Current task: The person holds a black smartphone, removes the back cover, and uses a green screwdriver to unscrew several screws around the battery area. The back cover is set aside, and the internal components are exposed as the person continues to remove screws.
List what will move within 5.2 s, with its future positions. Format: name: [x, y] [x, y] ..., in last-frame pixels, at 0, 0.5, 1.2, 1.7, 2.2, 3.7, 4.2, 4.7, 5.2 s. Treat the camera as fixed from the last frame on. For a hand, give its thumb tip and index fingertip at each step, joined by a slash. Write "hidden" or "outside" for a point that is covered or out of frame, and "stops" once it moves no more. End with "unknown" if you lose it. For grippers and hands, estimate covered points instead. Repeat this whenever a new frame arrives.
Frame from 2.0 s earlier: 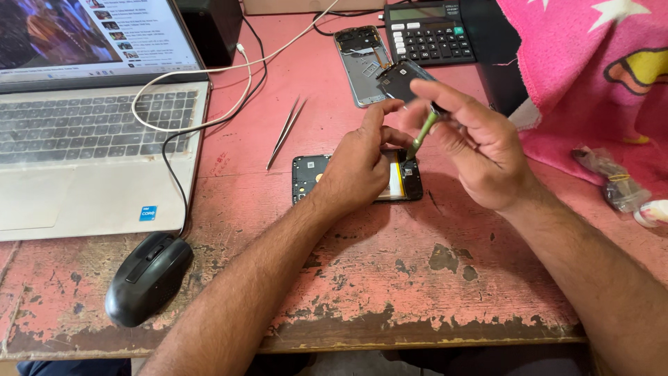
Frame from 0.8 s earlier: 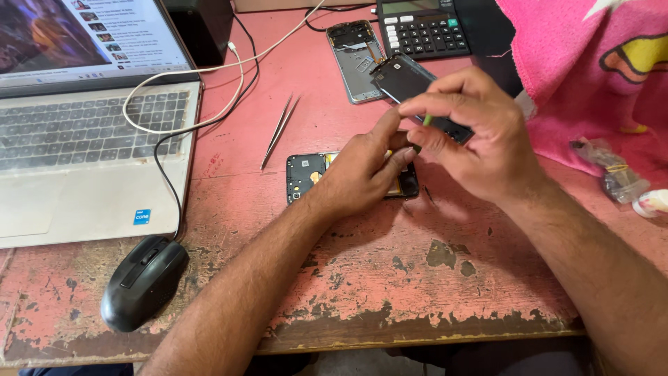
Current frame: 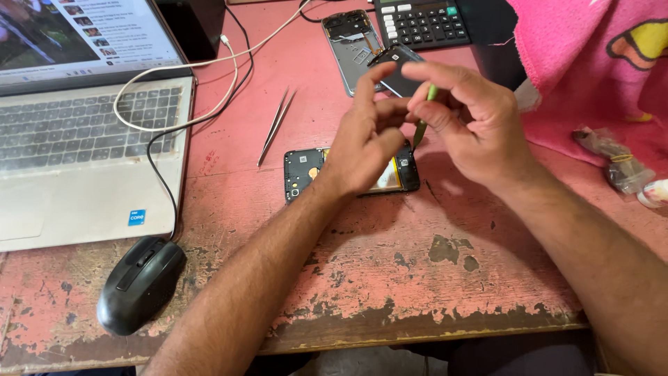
green screwdriver: [424, 119] [427, 125] [424, 122] [421, 121] [422, 119] [432, 105] [428, 107] [423, 108] [412, 113]
left hand: [396, 130]/[390, 68] [382, 158]/[382, 134] [404, 162]/[401, 155] [413, 193]/[411, 183] [392, 171]/[390, 164] [388, 159]/[398, 135] [386, 158]/[400, 137] [396, 153]/[404, 106] [423, 136]/[406, 87]
right hand: [412, 112]/[407, 73] [426, 118]/[418, 99] [415, 117]/[418, 87] [426, 126]/[415, 96] [428, 122]/[418, 90] [435, 94]/[436, 47] [420, 98]/[425, 69] [408, 92]/[414, 68] [401, 97]/[396, 75]

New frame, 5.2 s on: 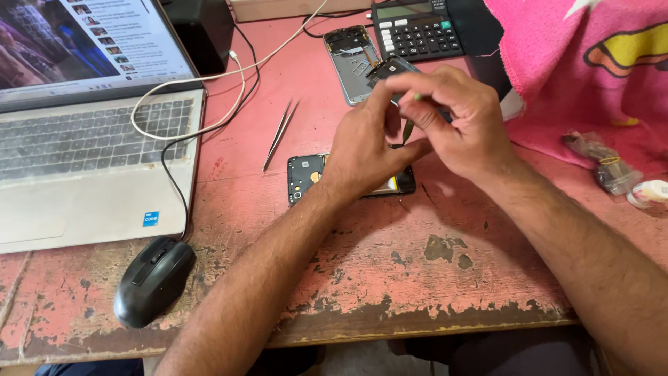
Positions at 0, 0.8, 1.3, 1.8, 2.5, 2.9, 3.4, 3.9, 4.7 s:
green screwdriver: [410, 120] [420, 111] [415, 122] [420, 118] [414, 122] [415, 123] [416, 120] [415, 110] [404, 115]
left hand: [422, 142]/[404, 95] [412, 136]/[412, 82] [425, 150]/[413, 103] [418, 140]/[412, 111] [400, 185]/[391, 143] [399, 192]/[390, 148] stops
right hand: [399, 105]/[393, 84] [413, 122]/[414, 83] [410, 122]/[396, 94] [424, 106]/[411, 80] [417, 116]/[407, 87] [413, 114]/[402, 95] [408, 122]/[405, 84] [412, 110]/[418, 58] [399, 116]/[397, 71]

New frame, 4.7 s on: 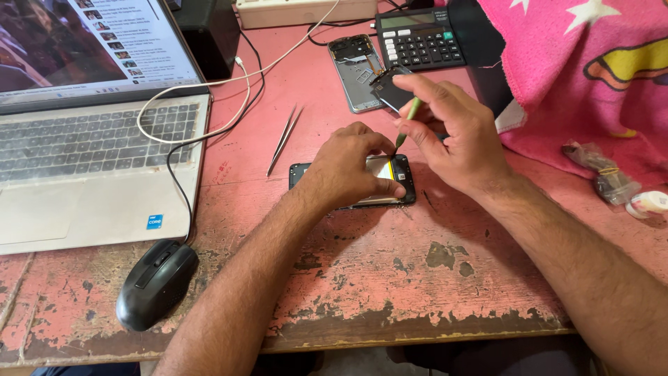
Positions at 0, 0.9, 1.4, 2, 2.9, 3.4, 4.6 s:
left hand: [399, 200]/[389, 153] [401, 201]/[389, 154] [399, 198]/[388, 153] [400, 145]/[395, 143] [404, 146]/[388, 143] [406, 141]/[406, 134] [408, 148]/[405, 135]
right hand: [402, 123]/[400, 79] [388, 128]/[393, 96] [385, 125]/[387, 104] [392, 120]/[389, 93] [389, 128]/[393, 93] [397, 116]/[399, 81] [393, 129]/[395, 93]

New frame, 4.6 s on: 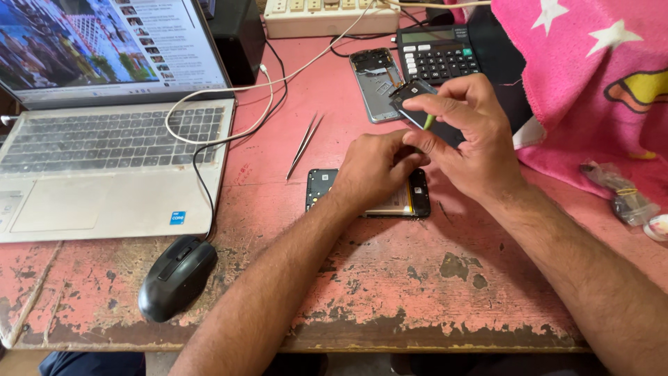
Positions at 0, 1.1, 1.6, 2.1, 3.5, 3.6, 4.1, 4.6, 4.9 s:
green screwdriver: [424, 134] [424, 130] [420, 134] [422, 135] [420, 138] [419, 140] [421, 150] [418, 148] [427, 143]
left hand: [422, 159]/[419, 147] [420, 147]/[421, 144] [417, 152]/[417, 140] [420, 153]/[418, 144] [419, 158]/[396, 111] [424, 158]/[400, 115] [431, 162]/[405, 117] [422, 158]/[403, 113] [406, 167]/[401, 160]
right hand: [409, 139]/[414, 105] [417, 129]/[413, 92] [410, 133]/[409, 105] [411, 133]/[411, 110] [411, 141]/[406, 112] [410, 138]/[404, 112] [410, 154]/[412, 130] [415, 150]/[408, 128] [420, 140]/[413, 127]

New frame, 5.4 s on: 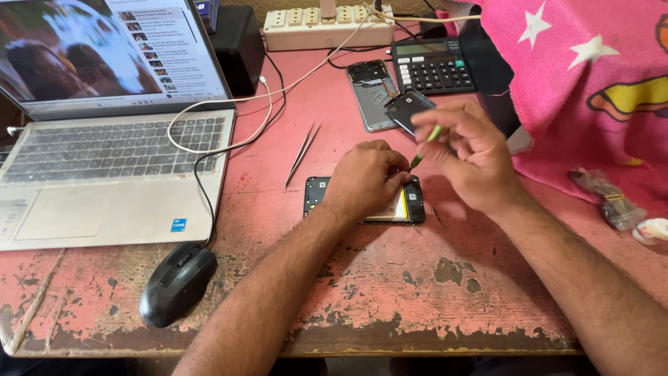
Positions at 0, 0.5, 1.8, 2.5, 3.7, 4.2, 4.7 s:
green screwdriver: [426, 146] [473, 118] [479, 116] [454, 134] [460, 139] [459, 133] [456, 145]
left hand: [408, 176]/[403, 170] [406, 175]/[401, 173] [375, 236]/[378, 174] stops
right hand: [420, 148]/[414, 124] [491, 96]/[498, 70] [481, 107]/[499, 60] [457, 122]/[475, 86] [446, 131]/[484, 92] [446, 129]/[490, 78] [444, 138]/[474, 107]

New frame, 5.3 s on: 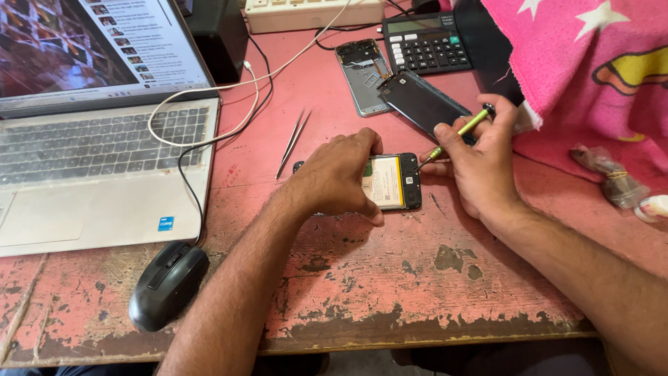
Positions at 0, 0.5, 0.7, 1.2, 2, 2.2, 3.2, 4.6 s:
green screwdriver: [456, 137] [449, 141] [454, 136] [458, 134] [463, 129] [460, 127] [452, 136] [461, 123]
left hand: [377, 227]/[372, 159] [375, 229]/[406, 150] [377, 226]/[390, 152] [378, 228]/[384, 153] [379, 226]/[384, 151] [379, 228]/[383, 151] [378, 228]/[393, 148] [378, 229]/[396, 148]
right hand: [441, 128]/[475, 100] [436, 130]/[466, 109] [441, 127]/[475, 99] [439, 128]/[480, 101] [456, 113]/[485, 96] [453, 113]/[485, 90] [445, 119]/[470, 101] [452, 110]/[477, 84]

